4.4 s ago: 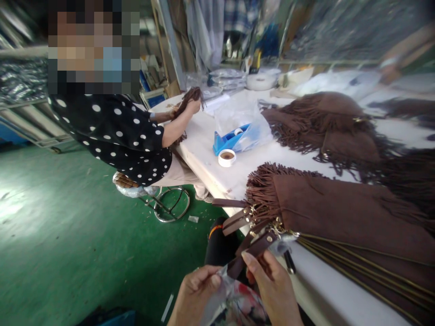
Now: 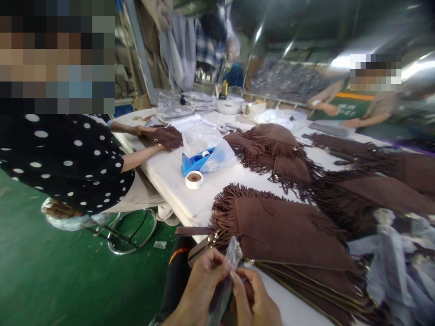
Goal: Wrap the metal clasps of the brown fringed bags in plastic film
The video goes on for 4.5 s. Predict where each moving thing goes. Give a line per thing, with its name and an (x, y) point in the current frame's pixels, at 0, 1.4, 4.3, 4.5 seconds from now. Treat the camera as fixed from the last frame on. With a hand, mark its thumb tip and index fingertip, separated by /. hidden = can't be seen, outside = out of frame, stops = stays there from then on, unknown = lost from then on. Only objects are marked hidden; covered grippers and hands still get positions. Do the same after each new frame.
left hand: (232, 261)/(224, 266) (231, 271)/(229, 274) unknown

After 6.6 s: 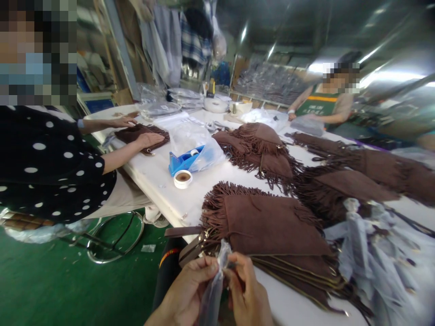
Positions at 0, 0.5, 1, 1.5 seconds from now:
long clear plastic sleeve: (215, 285) (218, 289) (220, 279) (223, 267)
left hand: (220, 264)/(218, 269) (223, 267)/(220, 273) (223, 268)/(221, 275) (219, 283)/(229, 273)
right hand: (231, 269)/(227, 261) (233, 279)/(220, 270) (236, 280)/(227, 275) (228, 266)/(222, 279)

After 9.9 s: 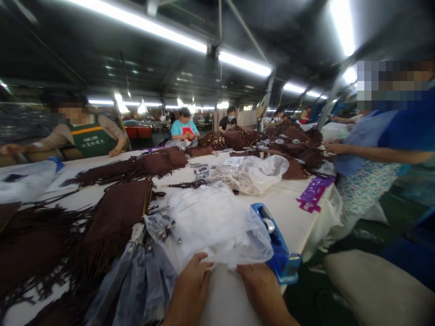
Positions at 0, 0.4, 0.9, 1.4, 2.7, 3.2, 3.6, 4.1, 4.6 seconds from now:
small piece of plastic film: (228, 266) (233, 268) (231, 294) outside outside outside hidden hidden hidden
left hand: (208, 269)/(217, 265) (221, 266)/(229, 261) (224, 279)/(233, 268) outside (178, 251)/(178, 237) outside unknown
right hand: (246, 269)/(239, 270) (243, 269)/(240, 272) (234, 316)/(235, 325) outside outside outside unknown

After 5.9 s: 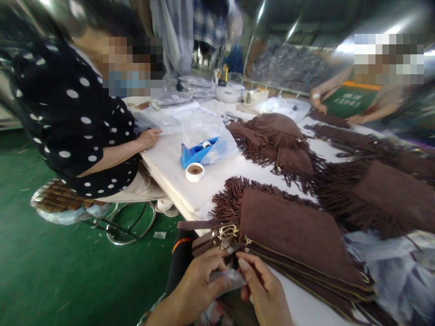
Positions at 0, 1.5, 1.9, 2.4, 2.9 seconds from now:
small piece of plastic film: (230, 280) (215, 284) (220, 286) (222, 286) (229, 291)
left hand: (231, 280)/(228, 282) (223, 279)/(219, 284) (226, 282)/(219, 289) (229, 283)/(220, 289) (232, 277)/(232, 284)
right hand: (242, 260)/(237, 258) (238, 258)/(237, 273) (238, 260)/(238, 273) (237, 263)/(238, 277) (249, 271)/(242, 269)

